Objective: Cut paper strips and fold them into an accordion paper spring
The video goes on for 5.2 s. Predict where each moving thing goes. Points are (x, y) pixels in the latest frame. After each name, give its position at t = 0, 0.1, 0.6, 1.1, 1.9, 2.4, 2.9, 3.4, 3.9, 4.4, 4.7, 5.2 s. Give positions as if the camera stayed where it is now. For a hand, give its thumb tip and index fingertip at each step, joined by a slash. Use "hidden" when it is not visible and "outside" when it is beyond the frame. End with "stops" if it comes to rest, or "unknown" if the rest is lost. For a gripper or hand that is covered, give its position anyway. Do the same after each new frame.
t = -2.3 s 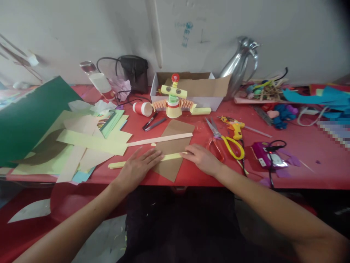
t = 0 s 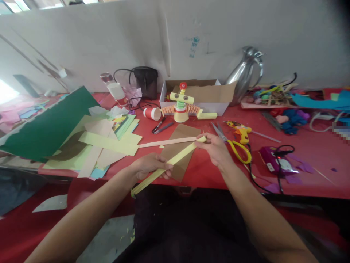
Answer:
folded yellow paper strip: (171, 163) (179, 158) (184, 150) (179, 157) (166, 172) (177, 186) (176, 187) (174, 180) (177, 179) (183, 181) (177, 170) (158, 159)
left hand: (174, 167)/(171, 171) (171, 171)/(168, 175) (158, 163)/(157, 145) (152, 152)/(150, 147) (161, 163)/(159, 156) (164, 164)/(163, 159) (164, 161)/(162, 161) (163, 152)/(160, 154) (160, 150)/(159, 152) (154, 146)/(154, 149) (143, 143)/(144, 144) (122, 145)/(123, 146)
right hand: (194, 143)/(197, 138) (202, 139)/(206, 134) (213, 139)/(218, 136) (206, 154)/(205, 149) (173, 178)/(170, 184) (174, 178)/(173, 187) (173, 179)/(171, 187) (175, 173)/(166, 169) (176, 178)/(173, 181) (180, 180)/(177, 182) (182, 176)/(179, 177) (192, 168)/(192, 174)

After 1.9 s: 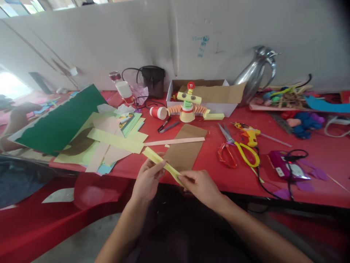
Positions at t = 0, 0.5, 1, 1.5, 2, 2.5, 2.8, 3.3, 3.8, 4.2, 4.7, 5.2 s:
folded yellow paper strip: (172, 171) (183, 185) (182, 186) (180, 179) (183, 179) (188, 181) (182, 170) (164, 157) (162, 152) (146, 147) (152, 147) (146, 146)
left hand: (168, 162)/(165, 155) (170, 162)/(169, 158) (171, 160)/(168, 160) (169, 151)/(166, 152) (166, 148)/(165, 151) (161, 144)/(160, 147) (149, 141)/(150, 142) (129, 142)/(130, 143) (128, 144)/(125, 148) (184, 152)/(183, 153) (188, 146)/(186, 145) (184, 144)/(182, 143)
right hand: (179, 177)/(176, 183) (180, 177)/(179, 186) (178, 178)/(177, 186) (181, 173)/(172, 168) (182, 177)/(178, 180) (185, 180)/(182, 182) (187, 175)/(184, 177) (198, 168)/(198, 174) (196, 152)/(194, 155) (190, 154)/(188, 156) (196, 151)/(195, 154) (206, 146)/(202, 151)

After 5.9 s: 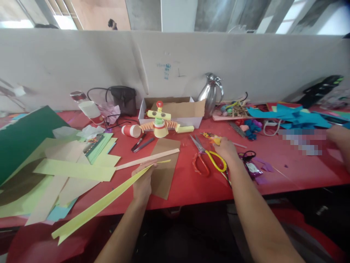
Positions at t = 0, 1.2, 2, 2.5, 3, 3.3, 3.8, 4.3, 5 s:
folded yellow paper strip: (119, 191) (125, 197) (127, 200) (127, 200) (117, 176) (117, 158) (137, 139) (145, 140) (145, 141)
yellow hot glue gun: (217, 140) (194, 160) (190, 160) (189, 160) (194, 157) (200, 155) (210, 143) (202, 146) (192, 150)
left hand: (156, 164)/(155, 162) (165, 168)/(164, 165) (165, 169)/(164, 166) (165, 168)/(165, 165) (159, 164)/(158, 165) (159, 159)/(156, 168) (165, 148)/(163, 150) (166, 153)/(164, 154) (166, 157)/(165, 157)
right hand: (215, 144)/(218, 141) (194, 168)/(194, 157) (189, 167)/(190, 158) (189, 167)/(190, 159) (194, 165)/(194, 156) (198, 162)/(200, 157) (205, 149)/(208, 147) unknown

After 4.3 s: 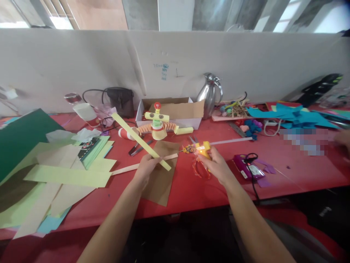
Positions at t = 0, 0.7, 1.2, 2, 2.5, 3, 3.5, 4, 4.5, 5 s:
folded yellow paper strip: (142, 142) (142, 144) (143, 144) (143, 144) (142, 145) (143, 145) (141, 147) (132, 148) (96, 191) (85, 208)
folded pink paper strip: (138, 166) (138, 166) (138, 166) (138, 166) (138, 166) (138, 166) (138, 166) (131, 169) (140, 162) (138, 148)
yellow hot glue gun: (202, 149) (192, 153) (192, 153) (192, 152) (192, 152) (192, 153) (210, 139) (211, 145) stops
left hand: (165, 156)/(163, 157) (164, 160)/(164, 160) (164, 161)/(163, 160) (164, 161)/(163, 160) (163, 161)/(163, 160) (164, 161)/(164, 160) (163, 161)/(163, 161) (161, 164)/(162, 162) (142, 179)/(140, 174) (136, 187)/(133, 187)

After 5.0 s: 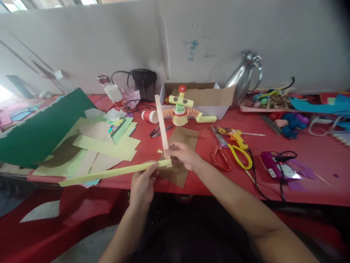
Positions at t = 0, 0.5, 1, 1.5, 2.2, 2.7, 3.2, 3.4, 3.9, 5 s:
folded yellow paper strip: (118, 172) (108, 173) (105, 174) (104, 174) (105, 166) (111, 164) (122, 164) (121, 164) (135, 150) (127, 149)
folded pink paper strip: (162, 128) (162, 129) (161, 130) (160, 131) (162, 127) (163, 123) (197, 183) (174, 208) (169, 196) (174, 181)
left hand: (157, 163)/(154, 163) (156, 163)/(153, 164) (155, 164)/(153, 164) (154, 164)/(152, 165) (159, 162)/(155, 160) (160, 161)/(156, 161) (159, 159)/(156, 160) (159, 158)/(157, 160) (166, 151)/(162, 150) (169, 143)/(167, 141)
right hand: (162, 150)/(169, 150) (159, 150)/(167, 150) (158, 151)/(166, 151) (158, 161)/(164, 152) (161, 160)/(163, 151) (162, 162)/(161, 153) (161, 160)/(160, 159) (164, 159)/(159, 159) (171, 154)/(164, 150) (171, 143)/(171, 145)

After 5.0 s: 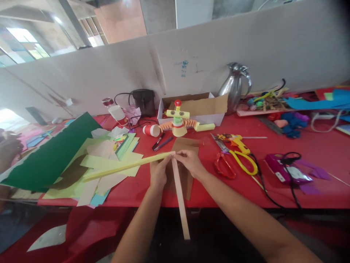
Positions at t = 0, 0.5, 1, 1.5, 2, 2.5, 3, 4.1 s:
folded yellow paper strip: (131, 165) (131, 164) (126, 163) (126, 183) (219, 159) (212, 145) (208, 143) (200, 139)
folded pink paper strip: (180, 194) (179, 195) (180, 194) (180, 196) (181, 196) (184, 195) (183, 195) (166, 124)

